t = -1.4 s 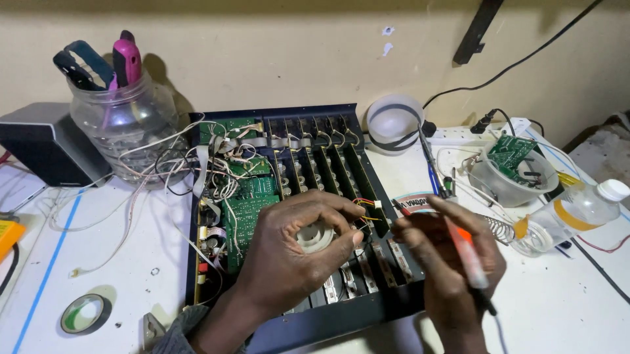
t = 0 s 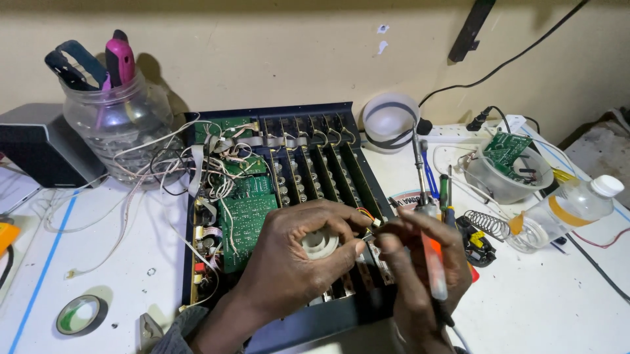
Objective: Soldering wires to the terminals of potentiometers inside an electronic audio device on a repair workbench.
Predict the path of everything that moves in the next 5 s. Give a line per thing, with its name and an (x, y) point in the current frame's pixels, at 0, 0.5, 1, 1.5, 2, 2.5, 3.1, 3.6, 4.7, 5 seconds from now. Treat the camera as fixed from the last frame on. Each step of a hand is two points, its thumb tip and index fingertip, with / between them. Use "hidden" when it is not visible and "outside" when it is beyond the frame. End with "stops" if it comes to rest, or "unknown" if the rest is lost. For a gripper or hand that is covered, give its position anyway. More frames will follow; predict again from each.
soldering iron with translucent orange handle: (429, 236) (467, 217) (454, 241) (453, 241) (457, 233) (416, 214) (424, 214) (424, 216) (426, 218) (404, 225)
white spool of solder wire: (319, 243) (310, 232) (308, 233) (309, 233) (311, 235) (328, 258) (213, 258) (135, 257) stops
red and yellow wires with white connector: (366, 218) (357, 206) (354, 204) (355, 204) (356, 203) (368, 219) (372, 220) (372, 225) (363, 214) (366, 209)
left hand: (363, 244)/(355, 251) (354, 231)/(350, 236) (356, 230)/(347, 237) (356, 230)/(349, 237) (356, 232)/(351, 238) (370, 260)/(360, 263) (169, 210)/(159, 231) (328, 220)/(331, 208) (361, 219)/(359, 219) (359, 213)/(358, 211)
right hand: (397, 239)/(414, 212) (480, 229)/(474, 205) (472, 253)/(464, 238) (471, 252)/(461, 237) (477, 242)/(465, 231) (385, 233)/(397, 187) (389, 228)/(400, 189) (387, 228)/(397, 190) (386, 226)/(401, 190) (378, 230)/(382, 196)

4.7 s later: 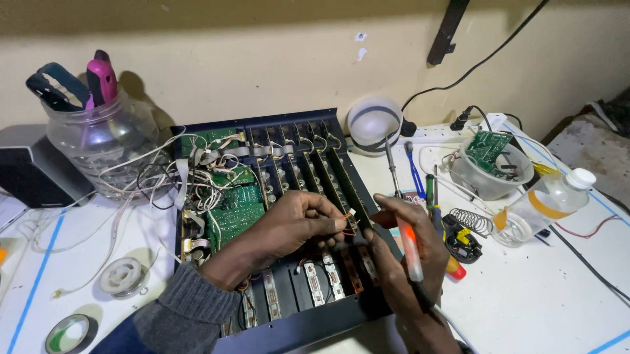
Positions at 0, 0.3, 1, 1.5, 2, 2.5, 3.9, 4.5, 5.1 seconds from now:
soldering iron with translucent orange handle: (404, 222) (383, 231) (392, 225) (454, 214) (429, 246) (417, 256) (416, 248) stops
red and yellow wires with white connector: (345, 221) (348, 216) (351, 211) (349, 224) (347, 233) stops
left hand: (344, 226)/(342, 226) (342, 220)/(341, 219) (352, 226)/(342, 215) (338, 232)/(352, 219) (331, 242)/(358, 215) (332, 237)/(359, 223) (341, 233)/(357, 220) (340, 236)/(356, 223) (332, 236)/(360, 224)
right hand: (367, 232)/(379, 196) (360, 237)/(361, 204) (357, 228)/(365, 201) (443, 209)/(438, 200) (430, 243)/(418, 238) (414, 268)/(408, 249) (413, 255)/(412, 243) (410, 252)/(411, 244) (408, 250)/(412, 246)

